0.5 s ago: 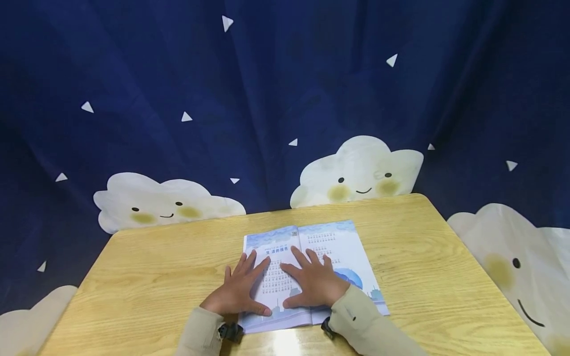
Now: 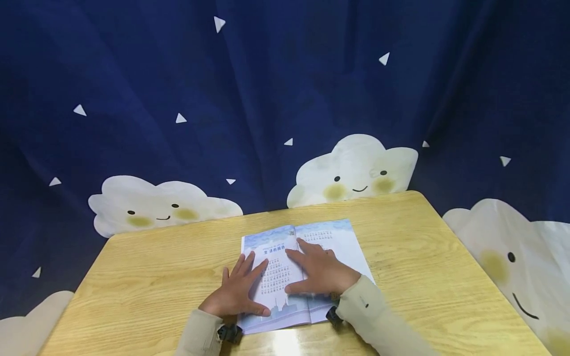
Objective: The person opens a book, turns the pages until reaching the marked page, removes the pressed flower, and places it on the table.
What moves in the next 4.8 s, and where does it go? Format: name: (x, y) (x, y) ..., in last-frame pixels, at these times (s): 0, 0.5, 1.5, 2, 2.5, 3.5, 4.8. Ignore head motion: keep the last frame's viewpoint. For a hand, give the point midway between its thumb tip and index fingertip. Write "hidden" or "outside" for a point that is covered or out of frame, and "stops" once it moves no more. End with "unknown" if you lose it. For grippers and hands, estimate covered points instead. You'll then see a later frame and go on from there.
right hand: (289, 268) (332, 241) unknown

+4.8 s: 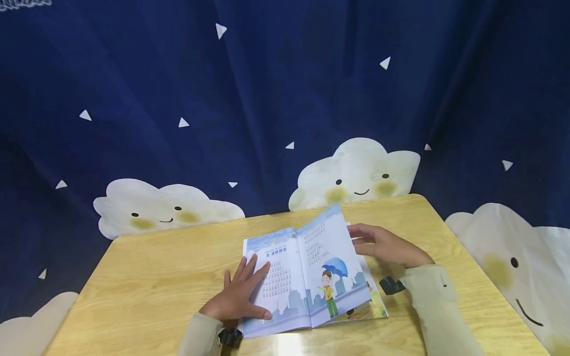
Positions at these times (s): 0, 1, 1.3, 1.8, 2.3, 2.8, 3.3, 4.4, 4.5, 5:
right hand: (348, 238) (310, 261) (301, 265) (294, 271) (288, 277) (287, 282) (284, 284) (284, 284) (284, 284) (291, 273)

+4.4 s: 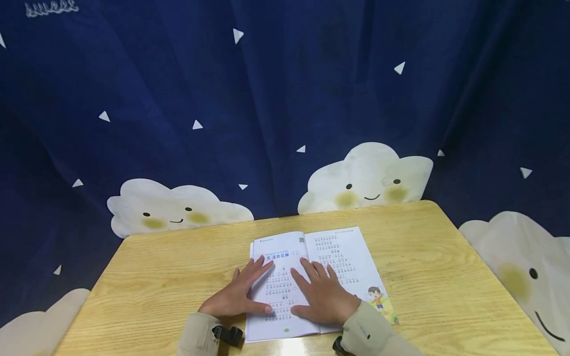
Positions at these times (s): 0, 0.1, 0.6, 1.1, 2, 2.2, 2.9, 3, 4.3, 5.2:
right hand: (293, 288) (293, 288) (300, 276) (335, 244) (345, 248) stops

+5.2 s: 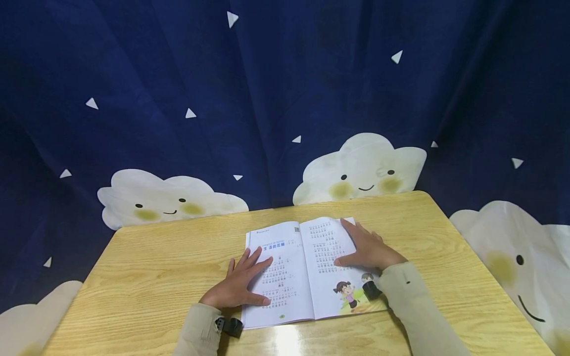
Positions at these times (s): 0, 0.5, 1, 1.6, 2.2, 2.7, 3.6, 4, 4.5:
right hand: (339, 239) (337, 232) (346, 217) (354, 219) (354, 217) (344, 228) (309, 260) (303, 264) (297, 269)

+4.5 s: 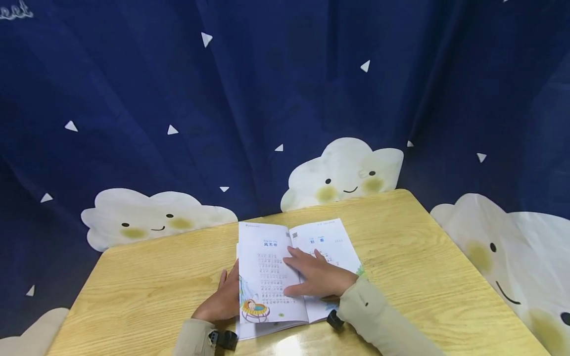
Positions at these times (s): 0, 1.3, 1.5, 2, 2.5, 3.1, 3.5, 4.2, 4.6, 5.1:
left hand: (262, 283) (257, 276) (255, 274) (239, 259) (267, 285) unknown

